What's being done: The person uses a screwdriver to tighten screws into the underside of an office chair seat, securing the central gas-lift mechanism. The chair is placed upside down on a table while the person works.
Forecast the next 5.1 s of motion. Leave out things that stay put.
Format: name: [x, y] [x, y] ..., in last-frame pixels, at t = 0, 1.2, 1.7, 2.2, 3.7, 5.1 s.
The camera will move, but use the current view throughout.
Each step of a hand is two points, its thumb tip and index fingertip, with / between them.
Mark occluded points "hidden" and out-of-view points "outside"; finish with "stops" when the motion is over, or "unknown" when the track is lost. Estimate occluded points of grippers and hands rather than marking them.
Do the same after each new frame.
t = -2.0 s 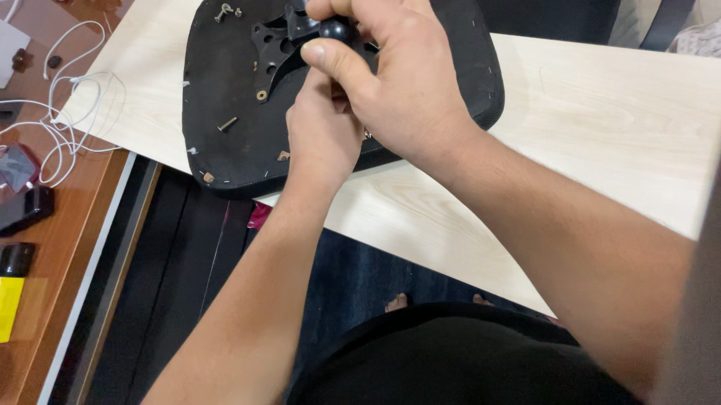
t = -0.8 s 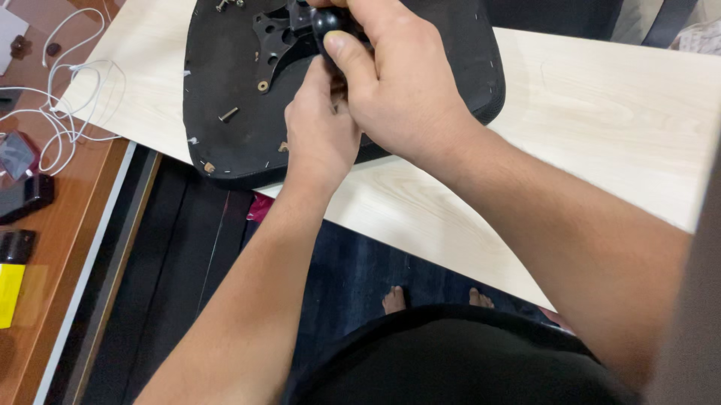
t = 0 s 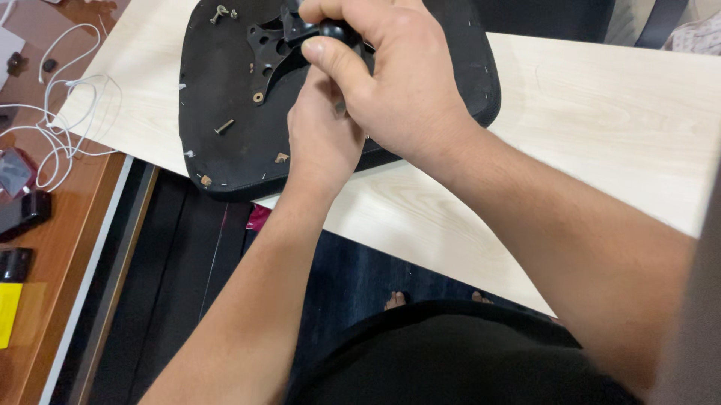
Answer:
black-handled screwdriver: [337, 36] [314, 52] [336, 81] [339, 91] [343, 63] [335, 75]
left hand: [370, 93]/[351, 68] [349, 93]/[333, 76] [361, 95]/[340, 76] [366, 107]/[339, 83] [358, 104]/[335, 103] [353, 103]/[337, 95]
right hand: [311, 41]/[305, 12] [308, 68]/[296, 19] [317, 93]/[312, 60] [324, 102]/[316, 77] [334, 75]/[319, 41] [328, 89]/[319, 62]

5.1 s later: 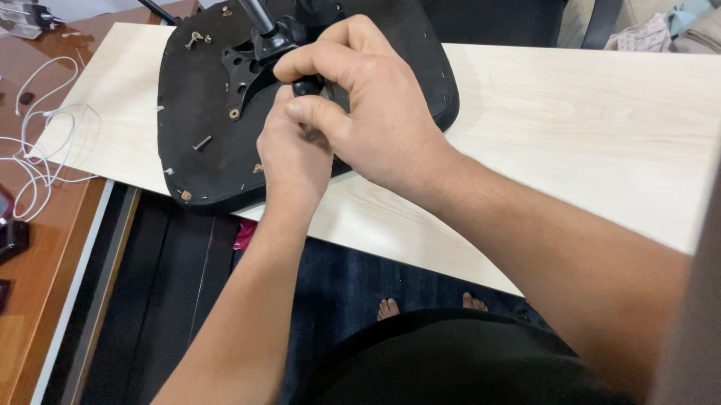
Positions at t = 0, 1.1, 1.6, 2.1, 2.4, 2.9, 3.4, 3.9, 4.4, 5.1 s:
black-handled screwdriver: [309, 90] [310, 92] [309, 97] [311, 100] [303, 89] [309, 85] [304, 101] [302, 88] [285, 103] [289, 90]
left hand: [329, 115]/[313, 109] [329, 117]/[323, 103] [330, 117]/[318, 101] [331, 118]/[314, 94] [338, 115]/[327, 108] [333, 108]/[325, 88] [339, 112]/[328, 108] [318, 117]/[311, 98] [332, 117]/[315, 115] [338, 111]/[322, 95]
right hand: [301, 105]/[290, 79] [317, 111]/[295, 78] [306, 112]/[283, 80] [297, 116]/[286, 89] [310, 102]/[283, 65] [317, 95]/[288, 59] [304, 116]/[286, 80] [305, 103]/[284, 58] [282, 115]/[264, 81] [295, 91]/[260, 58]

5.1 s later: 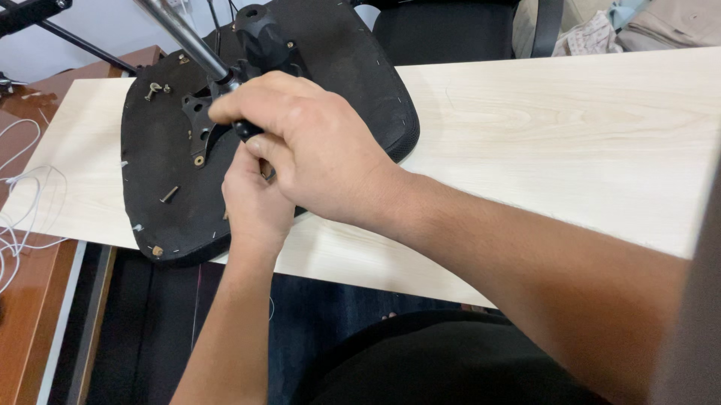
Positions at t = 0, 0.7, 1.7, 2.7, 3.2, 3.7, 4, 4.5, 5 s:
black-handled screwdriver: [249, 133] [258, 125] [262, 136] [260, 131] [257, 133] [263, 129] [267, 137] [270, 128] [280, 127]
left hand: [302, 144]/[285, 131] [293, 143]/[273, 137] [297, 144]/[277, 131] [294, 149]/[285, 129] [300, 151]/[289, 141] [291, 156]/[288, 137] [294, 158]/[277, 136] [293, 155]/[279, 142] [299, 151]/[289, 144]
right hand: [251, 137]/[213, 110] [251, 138]/[229, 105] [258, 147]/[236, 130] [266, 137]/[223, 109] [265, 139]/[225, 104] [280, 140]/[245, 109] [265, 152]/[241, 129] [269, 140]/[249, 132] [276, 139]/[254, 122]

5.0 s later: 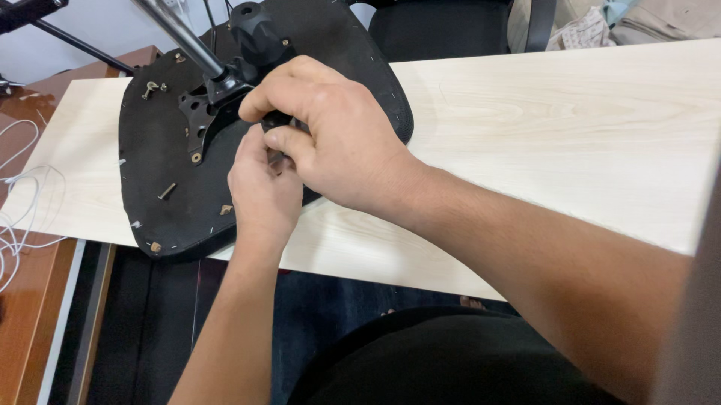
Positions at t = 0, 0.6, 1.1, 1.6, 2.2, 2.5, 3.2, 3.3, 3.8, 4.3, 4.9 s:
black-handled screwdriver: [277, 121] [272, 116] [280, 113] [291, 124] [265, 108] [241, 118] [252, 111] [257, 104] [254, 100] [250, 105] [260, 114]
left hand: [296, 146]/[286, 139] [291, 149]/[286, 132] [324, 186]/[274, 149] [325, 209]/[303, 172] [291, 138]/[284, 112] [291, 132]/[262, 127] [299, 124]/[284, 113] [299, 124]/[288, 117] [304, 129]/[288, 121] [299, 135]/[279, 135] [300, 134]/[285, 129]
right hand: [272, 132]/[250, 115] [282, 126]/[256, 101] [277, 116]/[260, 82] [280, 94]/[294, 118] [251, 113]/[238, 94] [228, 136]/[211, 91] [255, 114]/[218, 97] [269, 113]/[240, 87] [264, 110]/[238, 87] [250, 112]/[221, 76] [258, 128]/[234, 99]

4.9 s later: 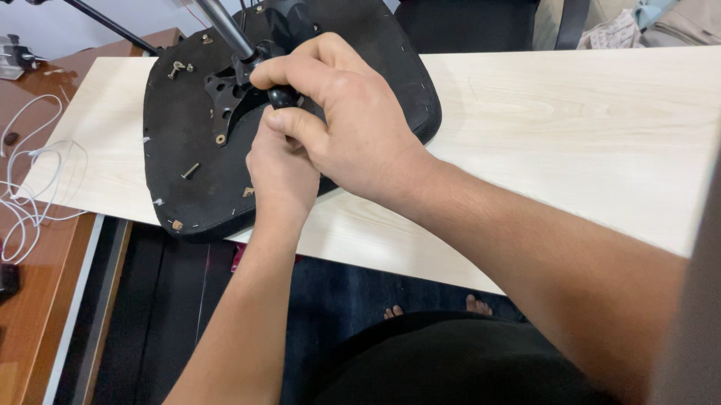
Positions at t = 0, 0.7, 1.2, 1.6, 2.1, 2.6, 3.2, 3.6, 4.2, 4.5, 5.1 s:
black-handled screwdriver: [283, 101] [288, 91] [285, 95] [282, 93] [282, 91] [279, 98] [289, 97] [295, 98] [290, 99] [291, 107] [301, 104]
right hand: [282, 114]/[261, 83] [299, 105]/[266, 67] [288, 106]/[258, 70] [297, 104]/[264, 74] [293, 100]/[265, 69] [277, 108]/[254, 75] [283, 106]/[264, 86] [282, 104]/[268, 77] [297, 114]/[270, 80] [288, 118]/[268, 102] [308, 118]/[284, 84]

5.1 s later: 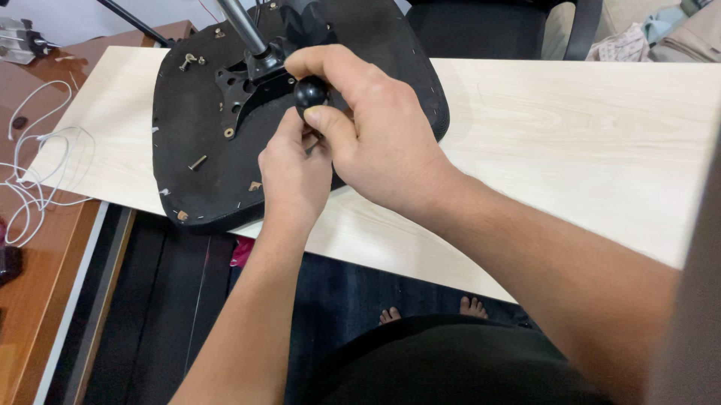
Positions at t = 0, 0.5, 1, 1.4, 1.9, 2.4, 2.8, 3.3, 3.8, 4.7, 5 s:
black-handled screwdriver: [312, 99] [316, 94] [322, 104] [320, 108] [316, 111] [292, 105] [306, 102] [313, 105] [363, 80] [400, 128] [375, 138]
silver screw: hidden hidden [331, 153] [331, 153] [331, 153] hidden hidden hidden [319, 150] [248, 154] [225, 149]
left hand: [328, 133]/[323, 117] [332, 130]/[318, 118] [333, 182]/[305, 149] [334, 190]/[311, 150] [324, 178]/[305, 143] [320, 134]/[318, 113] [328, 134]/[322, 127] [332, 157]/[330, 153] [327, 156]/[326, 147] [250, 161]/[245, 154] [231, 160]/[222, 145]
right hand: [321, 113]/[298, 77] [323, 104]/[300, 74] [306, 80]/[292, 45] [305, 82]/[317, 101] [303, 79]/[291, 71] [292, 92]/[263, 62] [301, 82]/[275, 63] [305, 87]/[282, 53] [391, 28]/[381, 36] [448, 114]/[458, 105] [409, 121]/[429, 134]

